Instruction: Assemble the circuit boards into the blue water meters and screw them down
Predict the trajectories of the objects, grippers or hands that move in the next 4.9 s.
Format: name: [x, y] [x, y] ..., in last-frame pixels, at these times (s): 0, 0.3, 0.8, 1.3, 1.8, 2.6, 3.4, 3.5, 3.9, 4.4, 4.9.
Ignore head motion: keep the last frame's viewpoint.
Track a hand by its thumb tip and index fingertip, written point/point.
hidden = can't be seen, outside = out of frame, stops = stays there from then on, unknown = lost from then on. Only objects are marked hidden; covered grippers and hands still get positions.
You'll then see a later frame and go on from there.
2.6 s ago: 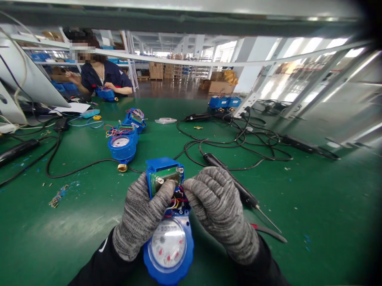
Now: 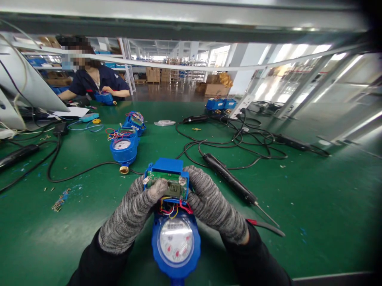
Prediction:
circuit board with LCD in blue holder: [167, 180] [166, 179] [163, 174] [155, 172] [161, 172] [154, 171] [165, 171] [165, 173] [165, 173] [162, 174] [160, 174]
left hand: [167, 182]/[175, 171] [165, 181]/[173, 178] [166, 174]/[175, 171] [166, 176]/[163, 162] [175, 179]/[168, 171] [164, 173]/[164, 165] [177, 177]/[173, 169] [177, 177]/[175, 170] [179, 177]/[175, 169] [176, 176]/[173, 170] [170, 173]/[172, 168]
right hand: [182, 182]/[174, 181] [184, 181]/[174, 179] [180, 178]/[174, 176] [184, 180]/[185, 179] [182, 183]/[181, 180] [181, 186]/[182, 182] [183, 180]/[183, 180] [184, 181]/[185, 182] [187, 178]/[186, 180] [184, 182]/[183, 182] [184, 178]/[184, 178]

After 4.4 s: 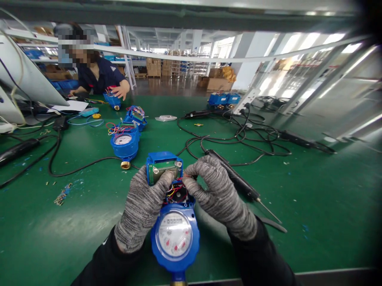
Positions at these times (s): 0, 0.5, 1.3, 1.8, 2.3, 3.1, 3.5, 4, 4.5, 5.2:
circuit board with LCD in blue holder: [164, 169] [162, 170] [163, 171] [163, 170] [165, 169] [162, 168] [163, 169] [163, 171] [163, 173] [165, 177]
left hand: [179, 171]/[176, 166] [173, 169]/[175, 164] [173, 174]/[175, 165] [174, 173]/[176, 163] [179, 172]/[174, 163] [176, 171]/[175, 164] [174, 173]/[175, 162] [173, 173]/[174, 165] [170, 173]/[169, 158] [164, 176]/[174, 169]
right hand: [187, 178]/[186, 178] [187, 174]/[187, 174] [193, 173]/[189, 180] [187, 177]/[187, 178] [184, 177]/[185, 174] [187, 176]/[187, 175] [186, 176]/[186, 177] [186, 177]/[186, 178] [187, 179]/[185, 180] [186, 182]/[185, 185]

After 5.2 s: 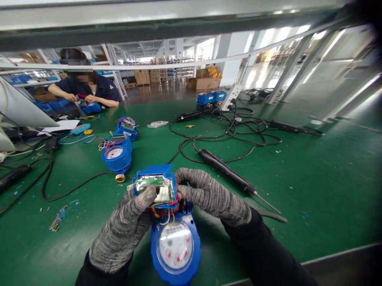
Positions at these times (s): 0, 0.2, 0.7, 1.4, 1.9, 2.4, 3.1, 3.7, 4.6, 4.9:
circuit board with LCD in blue holder: [155, 187] [161, 196] [153, 183] stops
left hand: [153, 186]/[163, 177] [157, 193]/[172, 190] [150, 184]/[157, 182] [159, 182]/[163, 177] [156, 180]/[159, 180] unknown
right hand: [175, 189]/[175, 191] [171, 195]/[167, 189] [186, 191]/[182, 186] [183, 190]/[183, 190] [183, 188]/[180, 185] [184, 192]/[180, 190] [183, 195]/[182, 195] [182, 193]/[178, 189] [187, 191]/[177, 185] [184, 193]/[180, 188]

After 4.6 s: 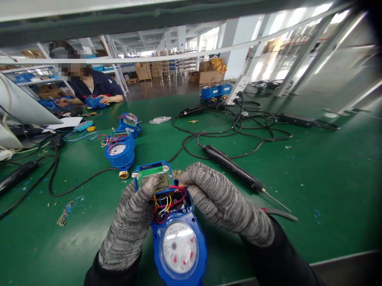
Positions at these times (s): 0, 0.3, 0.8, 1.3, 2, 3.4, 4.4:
right hand: [191, 189]/[181, 182] [188, 191]/[185, 186] [187, 192]/[182, 189] [189, 192]/[183, 185] [185, 191]/[177, 182] [175, 197]/[175, 199] [177, 198]/[176, 199]

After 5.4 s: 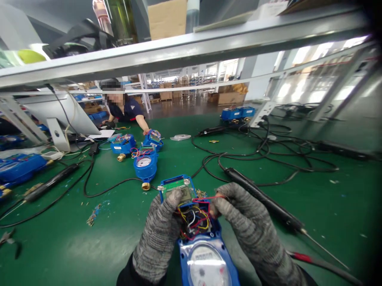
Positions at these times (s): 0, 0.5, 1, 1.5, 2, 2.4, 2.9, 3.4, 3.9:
circuit board with LCD in blue holder: hidden [180, 192] [181, 193] [180, 194] [179, 193] [182, 194] [185, 196] stops
right hand: [217, 202]/[216, 203] [218, 204]/[215, 205] [214, 205]/[210, 205] [220, 216]/[221, 213] [237, 184]/[234, 178] [221, 206]/[218, 201] [213, 211]/[214, 214] [216, 217]/[212, 213] [214, 217]/[208, 219]

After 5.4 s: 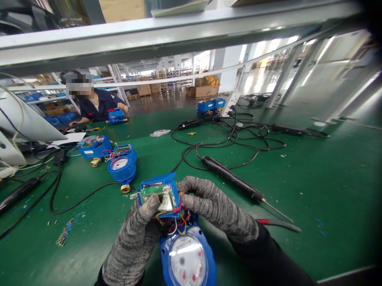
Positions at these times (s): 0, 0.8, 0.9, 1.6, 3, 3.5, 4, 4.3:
circuit board with LCD in blue holder: [159, 195] [153, 194] [152, 193] [151, 199] [163, 229] [174, 241] [179, 233] [179, 188]
blue water meter with white dial: [187, 256] [187, 256] [187, 256] [187, 256] [187, 256] [187, 256] [187, 256] [174, 248]
right hand: [180, 198]/[181, 199] [188, 191]/[187, 184] [189, 202]/[187, 200] [187, 210]/[186, 195] [196, 223]/[189, 203] unknown

